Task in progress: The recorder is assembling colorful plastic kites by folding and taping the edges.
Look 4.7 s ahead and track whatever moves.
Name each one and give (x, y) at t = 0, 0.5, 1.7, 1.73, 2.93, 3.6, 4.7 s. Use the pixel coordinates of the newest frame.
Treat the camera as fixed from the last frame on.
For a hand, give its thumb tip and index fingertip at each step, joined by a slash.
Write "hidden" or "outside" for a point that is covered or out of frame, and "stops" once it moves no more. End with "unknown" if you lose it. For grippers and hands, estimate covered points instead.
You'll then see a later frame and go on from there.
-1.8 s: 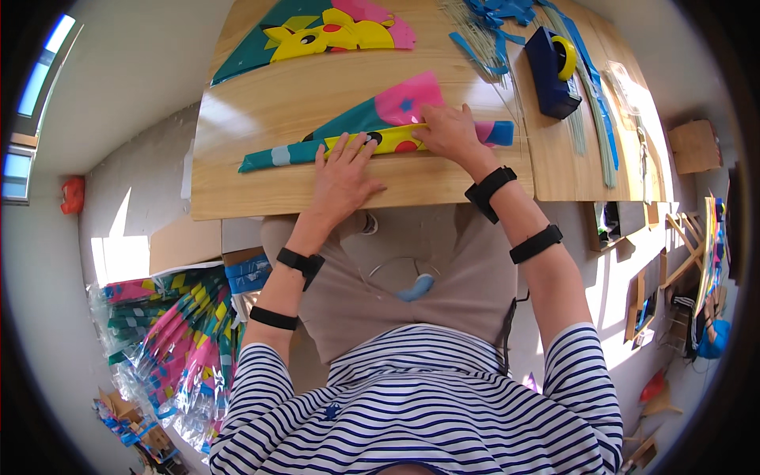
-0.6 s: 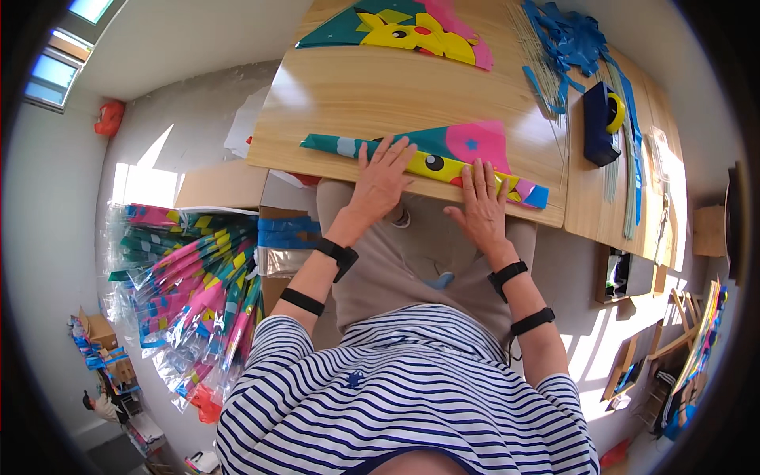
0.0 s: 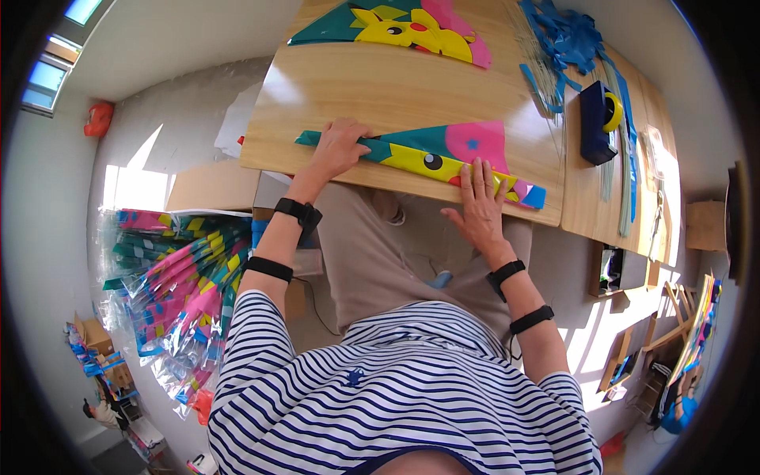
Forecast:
folded teal, yellow and pink kite: (427, 160) (427, 160) (427, 159) (427, 158) (433, 161) (433, 145) (435, 145)
left hand: (365, 148)/(367, 136) (372, 141)/(368, 138) (394, 193)/(385, 150) (392, 192)/(384, 149) (383, 166)/(384, 143) (387, 130)/(379, 124) (389, 155)/(385, 121)

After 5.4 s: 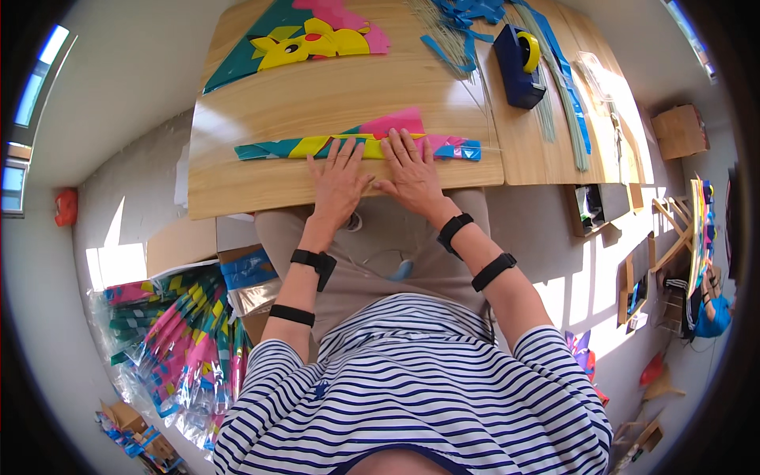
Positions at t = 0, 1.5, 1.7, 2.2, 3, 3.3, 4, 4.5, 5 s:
folded teal, yellow and pink kite: (362, 146) (365, 156) (364, 155) (366, 154) (337, 178) (333, 182) (361, 145) stops
clear plastic sleeve: hidden hidden hidden hidden hidden hidden hidden (252, 299) (191, 280)
left hand: (368, 176)/(361, 145) (380, 185)/(370, 153) (382, 181)/(380, 152) (379, 169)/(381, 153) (357, 181)/(358, 175) (352, 182)/(354, 173) (243, 289)/(230, 288) (240, 301)/(238, 302) (162, 258)/(165, 262)
right hand: (376, 184)/(386, 140) (408, 172)/(408, 168) (407, 172)/(407, 167) (407, 162)/(406, 154) (379, 195)/(384, 186) (373, 190)/(377, 186) (398, 159)/(401, 163) stops

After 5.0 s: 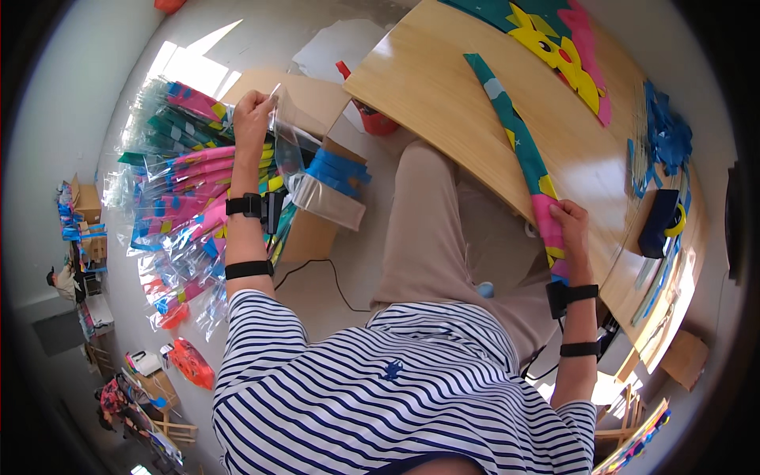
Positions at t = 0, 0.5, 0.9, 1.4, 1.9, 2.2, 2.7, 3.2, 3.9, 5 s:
folded teal, yellow and pink kite: (536, 173) (610, 192) (623, 207) (613, 205) (608, 202) (610, 206) (614, 194) (609, 177) (588, 166) (590, 256)
clear plastic sleeve: (286, 142) (552, 4) (565, 112) (506, 130) (516, 126) (534, 119) (558, 161) (537, 176) (525, 103) (524, 115)
left hand: (274, 98)/(273, 104) (599, 36)/(595, 33) (581, 100)/(577, 97) (495, 96)/(495, 81) (514, 174)/(514, 153) (537, 123)/(539, 124) (540, 148)/(549, 156) (530, 143)/(535, 152) (517, 86)/(514, 74) (546, 204)/(548, 196)
right hand: (552, 205)/(550, 209) (607, 233)/(603, 234) (612, 246)/(609, 247) (606, 246)/(603, 245) (603, 244)/(600, 246) (605, 248)/(602, 249) (606, 236)/(604, 232) (601, 220)/(597, 217) (593, 216)/(589, 215) (595, 318)/(592, 319)

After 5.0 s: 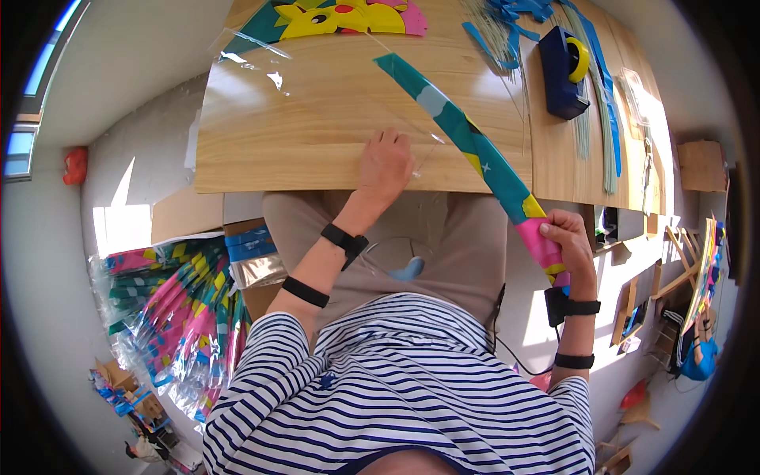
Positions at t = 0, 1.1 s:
folded teal, yellow and pink kite: (493, 170) (521, 254)
right hand: (542, 227)/(541, 230) (562, 293)/(559, 296)

